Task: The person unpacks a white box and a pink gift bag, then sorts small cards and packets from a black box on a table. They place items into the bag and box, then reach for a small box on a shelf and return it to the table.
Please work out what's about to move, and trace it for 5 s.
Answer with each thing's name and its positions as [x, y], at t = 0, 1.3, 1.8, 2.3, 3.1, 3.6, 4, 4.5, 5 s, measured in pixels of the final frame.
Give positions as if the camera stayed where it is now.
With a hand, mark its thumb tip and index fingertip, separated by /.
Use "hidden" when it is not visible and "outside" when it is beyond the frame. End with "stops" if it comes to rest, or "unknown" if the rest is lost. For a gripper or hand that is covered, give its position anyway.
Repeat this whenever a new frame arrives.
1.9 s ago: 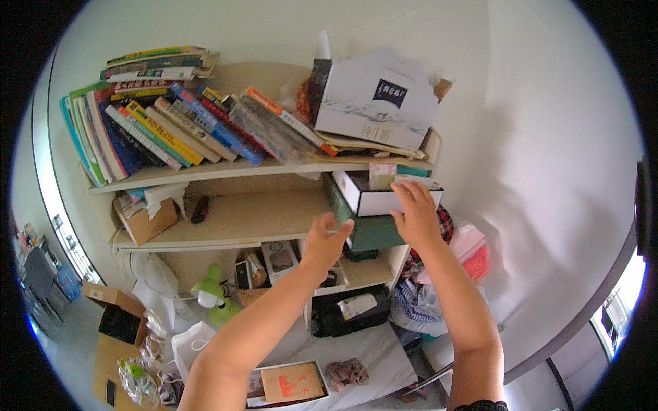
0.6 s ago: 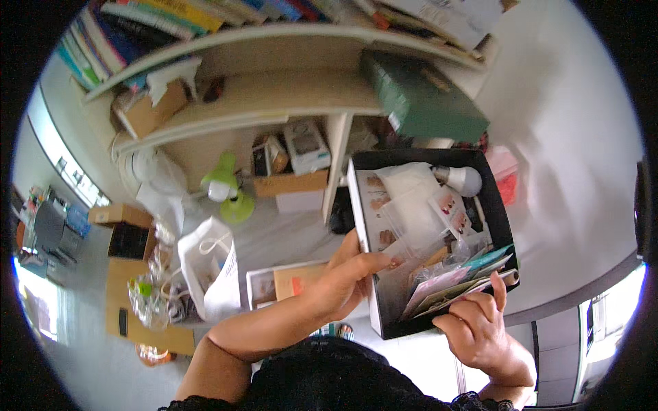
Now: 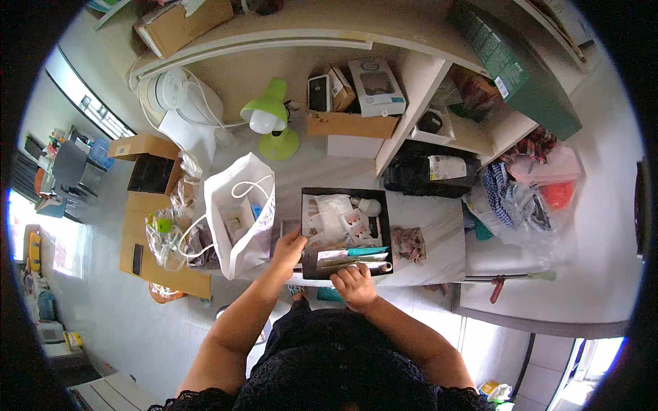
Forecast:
teal and white packet: [366, 252] [354, 247] [364, 237] [370, 253] [359, 262] [351, 268] [354, 257] stops
left hand: [306, 238]/[308, 229] [323, 250]/[321, 246] [324, 265]/[323, 256] [328, 277]/[329, 271] [329, 283]/[330, 270] [324, 247]/[316, 216] [312, 254]/[298, 224] [311, 263]/[294, 234] [305, 262]/[287, 237]
right hand: [338, 285]/[335, 277] [372, 244]/[370, 241] [385, 231]/[384, 226] [388, 251]/[381, 244] [349, 262]/[352, 254] [350, 273]/[354, 265] [352, 239]/[355, 237] [329, 223]/[345, 204] [327, 229]/[335, 219]

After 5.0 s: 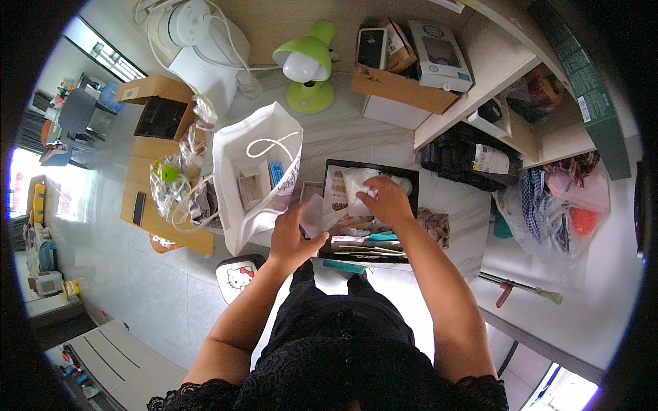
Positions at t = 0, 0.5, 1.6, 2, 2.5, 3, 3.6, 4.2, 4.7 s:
teal and white packet: [381, 237] [399, 248] [381, 230] [379, 230] hidden hidden [400, 238] stops
card of long red nails: hidden hidden hidden [365, 246] [381, 219] [373, 205] [364, 207] hidden hidden
card of pink nails: hidden hidden hidden hidden hidden hidden [394, 192] [372, 221] [366, 228]
pale green card: [356, 246] [356, 246] [356, 246] [353, 238] [350, 227] [361, 249] [361, 249] [361, 249] hidden
left hand: [324, 237]/[307, 205] [328, 230]/[313, 193] [337, 224]/[337, 218] [348, 250]/[350, 237] [337, 225]/[334, 218] [358, 193]/[361, 188] [345, 195]/[357, 197] [352, 208]/[359, 209] [344, 209]/[349, 217]
right hand: [354, 201]/[363, 191] [351, 264]/[346, 244] [389, 239]/[389, 232] [384, 244]/[384, 238] [403, 221]/[405, 216] [396, 206]/[395, 196] [412, 193]/[411, 176] [396, 204]/[396, 193] [412, 204]/[412, 197]

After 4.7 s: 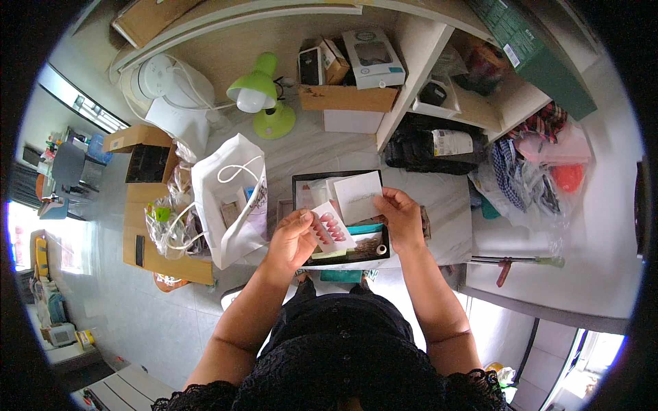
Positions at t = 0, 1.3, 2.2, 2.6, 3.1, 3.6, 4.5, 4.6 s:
card of long red nails: hidden [318, 235] [287, 244] hidden hidden hidden hidden hidden
pale green card: hidden hidden [351, 210] [306, 244] hidden hidden hidden hidden
card of dark red jeweled nails: hidden hidden hidden [333, 226] [316, 245] [312, 256] [301, 246] hidden
card of gold nails: hidden hidden hidden hidden hidden hidden [331, 237] [316, 249]
left hand: [306, 214]/[313, 220] [292, 213]/[338, 215] [260, 223]/[291, 212] [286, 210]/[322, 199] [288, 221]/[321, 206] [304, 248]/[332, 233] [283, 232]/[320, 222] [286, 231]/[326, 225]
right hand: [374, 200]/[374, 194] [319, 227]/[314, 212] [369, 231]/[369, 225] [348, 260]/[338, 249] [332, 281]/[320, 264] [320, 281]/[313, 217] [336, 222]/[333, 217] [316, 232]/[313, 225]

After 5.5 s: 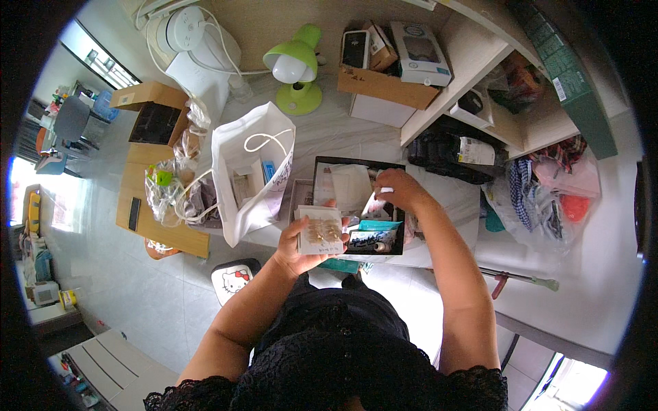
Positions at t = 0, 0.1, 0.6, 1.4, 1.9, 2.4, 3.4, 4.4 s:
card of dark-tipped peach nails: [377, 196] [372, 188] [320, 236] [304, 231] [300, 238] [292, 243] [307, 241] [321, 254]
left hand: [304, 218]/[335, 203] [302, 215]/[333, 202] [296, 220]/[337, 209] [286, 233]/[323, 199] [284, 243]/[321, 206] [277, 249]/[310, 211] [289, 244]/[326, 206] [313, 264]/[328, 235]
right hand: [379, 194]/[376, 185] [378, 187]/[377, 180] [317, 224]/[318, 211] [382, 247]/[377, 243] [391, 216]/[389, 205] [391, 230]/[394, 218] [384, 237]/[385, 229] [317, 282]/[318, 217]

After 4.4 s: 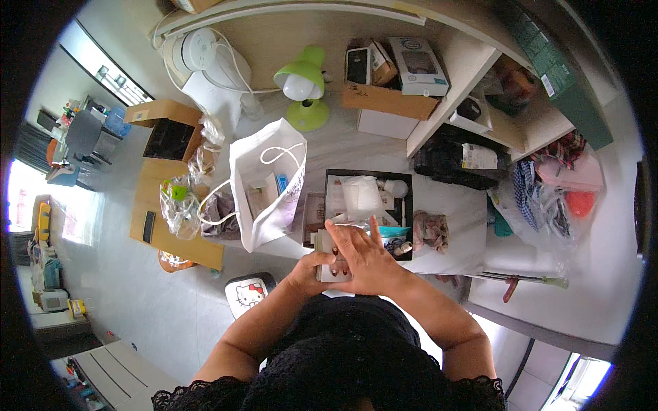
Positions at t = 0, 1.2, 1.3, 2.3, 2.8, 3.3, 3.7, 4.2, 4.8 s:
teal and white packet: [392, 232] [392, 232] [392, 232] [392, 232] [392, 232] [392, 232] [379, 229] [371, 246] [356, 236]
card of dark-tipped peach nails: [333, 259] [294, 255] [294, 256] [342, 287] [333, 289] [325, 270] [314, 257] [299, 252] [297, 251]
pale pink card: hidden [344, 235] [343, 234] [356, 246] [336, 259] hidden hidden hidden hidden
left hand: [325, 269]/[339, 242] [276, 256]/[306, 227] [276, 256]/[306, 227] [326, 295]/[369, 267] [315, 291]/[356, 266] [305, 269]/[343, 249] [297, 253]/[331, 225] [284, 251]/[313, 220] [282, 251]/[307, 220]
right hand: [330, 286]/[330, 224] [358, 237]/[355, 230] [359, 236]/[356, 231] [368, 234]/[359, 227] [342, 257]/[336, 251] [329, 279]/[328, 242] [379, 238]/[381, 215] [377, 252]/[376, 243] [349, 256]/[356, 230]

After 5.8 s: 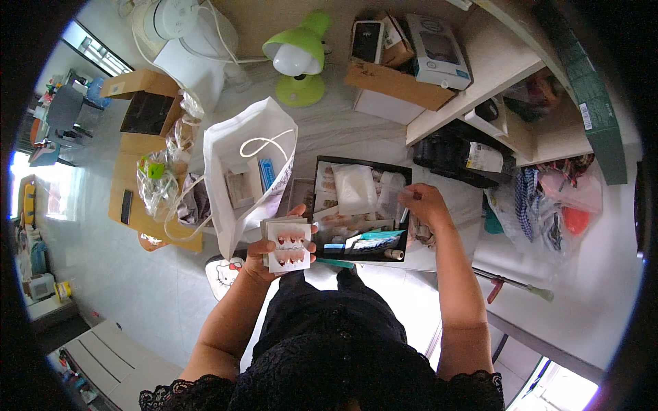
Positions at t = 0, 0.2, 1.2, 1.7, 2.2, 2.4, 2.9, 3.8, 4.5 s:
white tissue pack: [355, 189] [355, 189] [366, 198] [408, 218] [391, 190] [305, 162] hidden hidden hidden
card of dark-tipped peach nails: [289, 247] [294, 245] [286, 246] [293, 245] [299, 255] [290, 261] [295, 265] [290, 253] [310, 230]
clear plastic case: [391, 201] [403, 212] hidden hidden hidden hidden hidden [399, 210] hidden
card of nude nails: [327, 179] [327, 179] [327, 179] [327, 179] [327, 179] hidden hidden [331, 178] [355, 200]
left hand: [273, 248]/[304, 209] [278, 245]/[309, 208] [269, 248]/[300, 206] [277, 246]/[308, 206] [281, 258]/[316, 213] [271, 266]/[303, 222] [274, 268]/[309, 231] [273, 254]/[301, 215] [295, 226]/[324, 197]
right hand: [399, 200]/[406, 190] [402, 206]/[408, 196] [371, 204]/[360, 188] [417, 243]/[413, 237] [406, 209]/[411, 198] [337, 164]/[343, 153] [241, 155]/[251, 141] [337, 175]/[353, 174] [366, 199]/[364, 187]

